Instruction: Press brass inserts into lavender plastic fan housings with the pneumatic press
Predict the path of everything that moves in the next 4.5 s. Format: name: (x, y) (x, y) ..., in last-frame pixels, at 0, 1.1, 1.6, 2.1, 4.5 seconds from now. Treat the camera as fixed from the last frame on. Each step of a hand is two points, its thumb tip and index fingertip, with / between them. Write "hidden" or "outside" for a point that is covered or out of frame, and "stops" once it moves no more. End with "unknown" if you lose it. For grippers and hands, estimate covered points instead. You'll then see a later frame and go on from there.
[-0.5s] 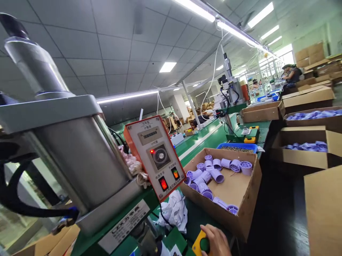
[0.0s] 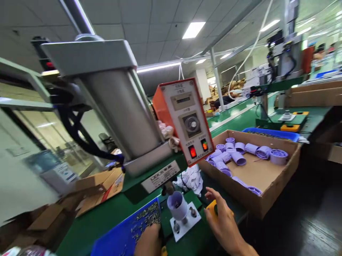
left hand: (161, 237)/(164, 237) (163, 239)/(169, 238) (161, 233)/(168, 232) (160, 236)/(165, 238) (152, 225)/(158, 221)
right hand: (208, 211)/(206, 190) outside (229, 200)/(219, 199) unknown

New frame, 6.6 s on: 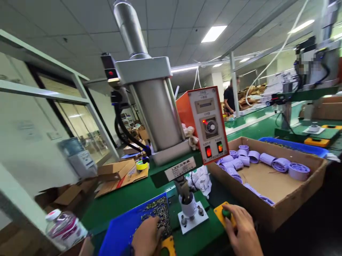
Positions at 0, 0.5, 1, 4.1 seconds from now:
lavender plastic fan housing: (188, 205) (188, 205) (187, 190) hidden
left hand: (159, 232)/(160, 225) (164, 232)/(169, 231) (165, 226)/(170, 229) (162, 221)/(167, 219)
right hand: (227, 219)/(223, 210) (192, 209)/(191, 185) (187, 199)/(196, 178) (221, 155)/(220, 147)

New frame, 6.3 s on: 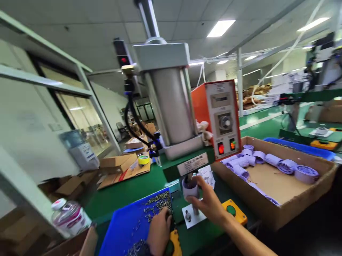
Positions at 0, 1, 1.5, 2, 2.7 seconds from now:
lavender plastic fan housing: (190, 188) (192, 200) (192, 200) (192, 200) (197, 201)
right hand: (189, 196)/(189, 183) (208, 210)/(203, 195) (228, 210)/(224, 204) (208, 203)/(208, 182) (189, 208)/(190, 187)

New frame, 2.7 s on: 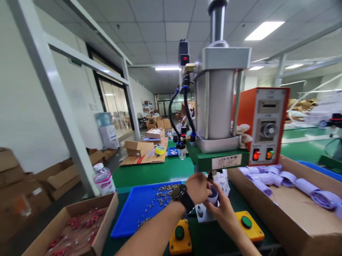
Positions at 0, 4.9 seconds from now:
left hand: (210, 191)/(209, 193) (182, 245)/(188, 245)
right hand: (205, 198)/(207, 181) (275, 168)/(276, 164)

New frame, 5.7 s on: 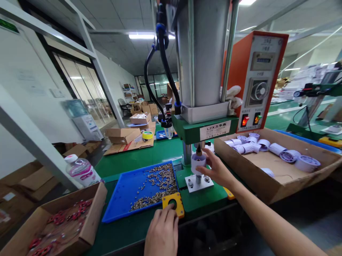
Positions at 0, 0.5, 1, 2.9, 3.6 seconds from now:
right hand: (197, 168)/(198, 150) (206, 179)/(207, 163) (218, 180)/(217, 169) (233, 188)/(229, 182) (226, 172)/(223, 167)

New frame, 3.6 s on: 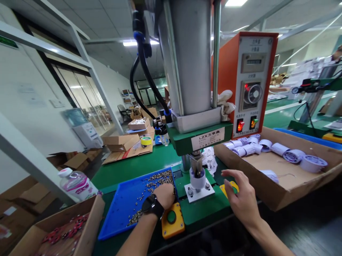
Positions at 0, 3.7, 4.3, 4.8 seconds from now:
right hand: (227, 180)/(223, 175) (229, 188)/(225, 181) (194, 183)/(196, 167) (195, 183)/(196, 164)

